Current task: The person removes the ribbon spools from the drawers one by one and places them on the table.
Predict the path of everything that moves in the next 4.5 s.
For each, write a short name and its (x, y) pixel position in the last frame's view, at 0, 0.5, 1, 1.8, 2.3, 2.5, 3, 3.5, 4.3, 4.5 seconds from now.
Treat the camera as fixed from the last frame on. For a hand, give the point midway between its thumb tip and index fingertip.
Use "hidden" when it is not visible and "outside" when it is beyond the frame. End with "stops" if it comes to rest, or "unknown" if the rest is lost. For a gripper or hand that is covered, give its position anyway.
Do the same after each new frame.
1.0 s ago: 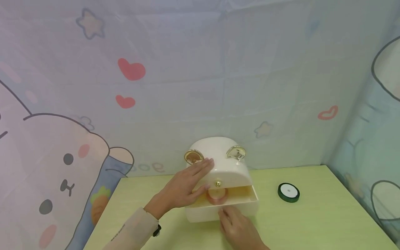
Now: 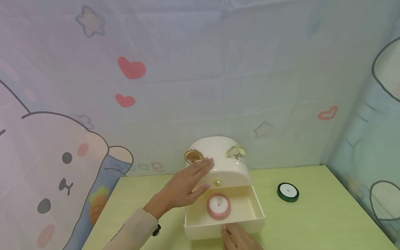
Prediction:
right hand: (219, 228) (216, 234) (217, 235) (218, 236) (217, 239) (217, 240) (214, 246) unknown

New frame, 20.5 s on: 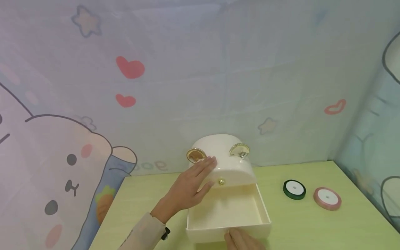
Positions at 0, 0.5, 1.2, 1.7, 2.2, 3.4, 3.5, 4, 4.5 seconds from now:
white middle drawer with gold knob: (228, 213) (227, 209) (225, 199) (224, 195) stops
right hand: (221, 235) (223, 221) (222, 200) (221, 193) (221, 191) (220, 195) (221, 198) (224, 204) (225, 208)

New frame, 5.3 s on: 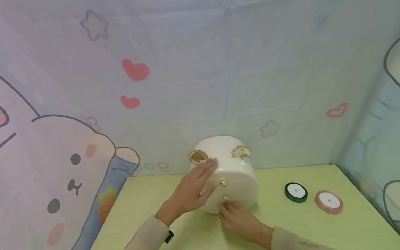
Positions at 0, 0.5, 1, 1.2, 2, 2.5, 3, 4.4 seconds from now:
white curved bottom drawer with gold knob: (225, 208) (226, 208) (226, 208) (225, 208) (227, 210) (228, 215) (230, 223) (231, 228)
right hand: (223, 207) (220, 205) (219, 205) (219, 205) (222, 212) (221, 226) (217, 243) outside

